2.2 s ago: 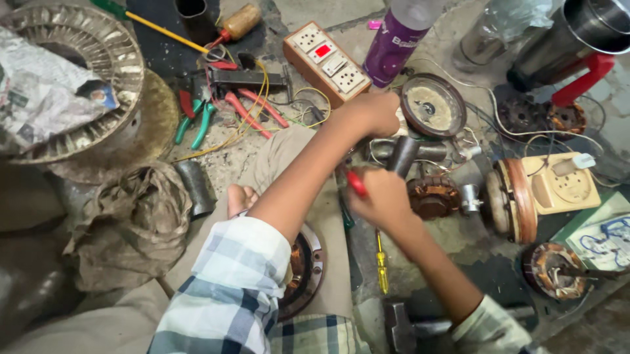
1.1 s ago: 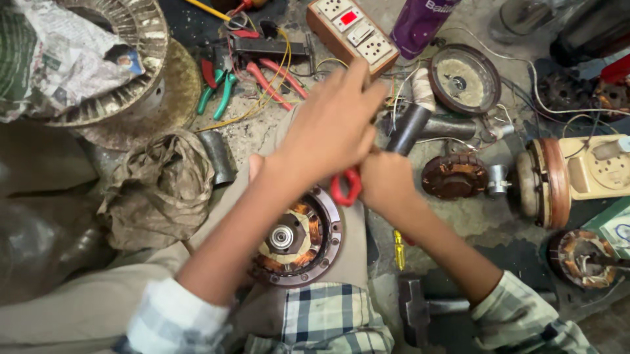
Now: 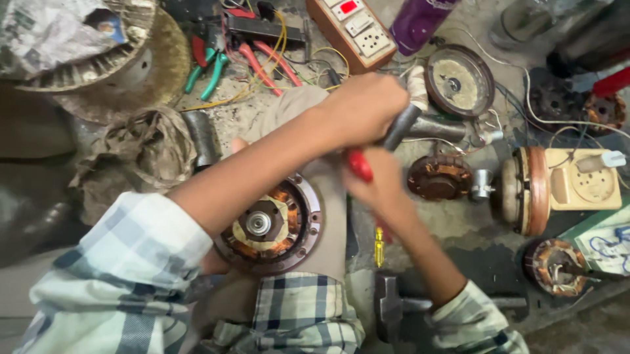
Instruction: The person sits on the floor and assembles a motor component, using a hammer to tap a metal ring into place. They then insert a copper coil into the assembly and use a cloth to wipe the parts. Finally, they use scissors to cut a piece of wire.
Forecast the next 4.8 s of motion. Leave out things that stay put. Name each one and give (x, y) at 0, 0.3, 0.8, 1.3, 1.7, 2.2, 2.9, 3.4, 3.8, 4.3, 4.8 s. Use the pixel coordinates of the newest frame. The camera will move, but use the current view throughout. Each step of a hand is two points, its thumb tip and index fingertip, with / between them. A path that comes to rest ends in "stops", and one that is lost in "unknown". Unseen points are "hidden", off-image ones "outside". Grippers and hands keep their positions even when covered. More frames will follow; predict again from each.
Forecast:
red-handled scissors: (359, 164) (360, 161) (375, 167) (354, 171) (359, 168) (349, 171) (357, 177) (363, 163) (372, 170) (360, 159) (375, 162)
coil of yellow wire: hidden hidden hidden hidden (374, 105) hidden hidden (335, 133) hidden hidden hidden
left hand: (386, 111)/(385, 110) (382, 99)/(380, 100) (397, 101)/(399, 97) (393, 108)/(397, 101) (389, 107)/(394, 99) (395, 109)/(398, 103) (382, 116)/(382, 104) (373, 88)/(377, 78) (398, 94)/(405, 89) (402, 98)/(406, 94) (402, 95)/(411, 89)
right hand: (342, 170)/(349, 163) (346, 171)/(351, 162) (359, 170)/(367, 172) (349, 174)/(356, 172) (347, 178)/(352, 171) (350, 180)/(356, 165) (355, 176)/(360, 162) (372, 154)/(373, 140) (355, 168)/(362, 163) (347, 167)/(355, 161) (364, 164)/(372, 158)

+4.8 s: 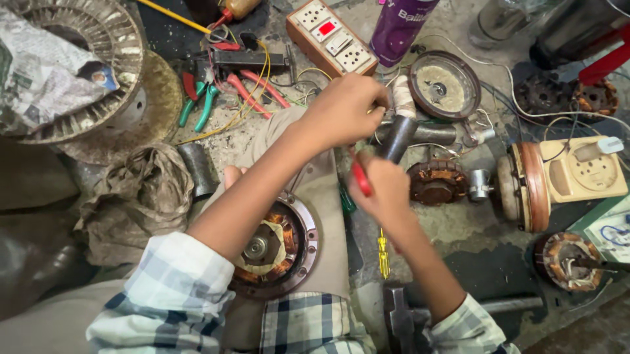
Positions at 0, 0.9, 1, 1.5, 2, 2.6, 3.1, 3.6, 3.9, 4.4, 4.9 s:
red-handled scissors: (360, 176) (358, 178) (349, 180) (354, 173) (337, 185) (328, 190) (370, 162) (361, 172) (357, 168) (347, 172) (367, 172)
coil of yellow wire: hidden hidden hidden (368, 114) (347, 122) (323, 124) (375, 112) (374, 113) (373, 114) (371, 115) (374, 119)
left hand: (378, 111)/(386, 105) (381, 113)/(386, 105) (382, 113)/(387, 105) (379, 115)/(386, 107) (364, 126)/(377, 108) (342, 127)/(340, 98) (384, 116)/(389, 104) (382, 118)/(385, 107) (379, 118)/(383, 108) (379, 119)/(386, 106) (381, 131)/(387, 116)
right hand: (349, 179)/(357, 173) (345, 182)/(351, 167) (343, 187)/(344, 165) (343, 183)/(349, 177) (334, 186)/(344, 176) (330, 187)/(335, 171) (349, 166)/(350, 160) (347, 174)/(347, 169) (338, 171)/(335, 163) (337, 178)/(336, 168) (352, 178)/(357, 179)

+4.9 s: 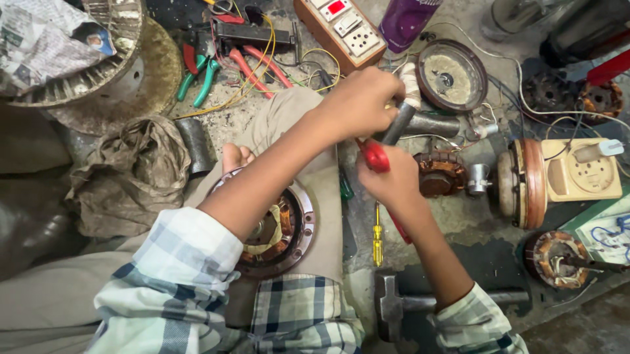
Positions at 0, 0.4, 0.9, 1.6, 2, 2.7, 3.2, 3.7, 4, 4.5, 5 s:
red-handled scissors: (373, 155) (360, 163) (355, 164) (343, 169) (342, 174) (357, 168) (353, 175) (375, 160) (366, 168) (355, 174) (362, 172)
coil of yellow wire: (386, 99) (389, 103) (382, 98) (361, 100) (351, 98) hidden hidden hidden hidden hidden hidden
left hand: (393, 113)/(400, 97) (394, 112)/(402, 96) (394, 110)/(399, 92) (383, 109)/(388, 88) (366, 107)/(377, 85) (383, 96)/(385, 90) (390, 103)/(392, 94) (388, 104)/(392, 98) (386, 101)/(395, 92) (386, 105)/(385, 99) (387, 102)/(386, 97)
right hand: (357, 160)/(362, 162) (350, 167)/(356, 164) (344, 168)/(347, 169) (338, 168)/(342, 167) (332, 171)/(336, 159) (340, 168)/(349, 164) (348, 176)/(354, 165) (353, 162)/(359, 160) (352, 169)/(360, 160) (345, 175)/(349, 164) (347, 170)/(353, 166)

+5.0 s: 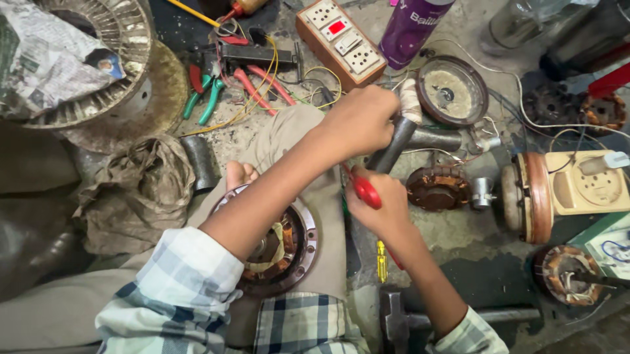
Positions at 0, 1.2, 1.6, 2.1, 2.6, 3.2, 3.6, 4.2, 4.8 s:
red-handled scissors: (364, 190) (339, 195) (351, 194) (369, 189) (355, 202) (345, 196) (368, 191) (351, 175) (417, 233)
coil of yellow wire: hidden (352, 133) (355, 135) (365, 141) (361, 133) (367, 120) (382, 128) (378, 125) (238, 121)
left hand: (387, 123)/(386, 117) (367, 140)/(378, 121) (369, 139)/(381, 121) (378, 146)/(391, 128) (364, 142)/(374, 124) (378, 128)/(381, 103) (384, 139)/(399, 108) (373, 134)/(392, 115) (213, 118)/(195, 88)
right hand: (349, 187)/(355, 183) (335, 190)/(342, 180) (344, 193)/(348, 178) (352, 190)/(355, 191) (340, 196)/(347, 195) (351, 185)/(348, 169) (357, 183)/(361, 166) (345, 182)/(347, 176) (401, 226)/(406, 236)

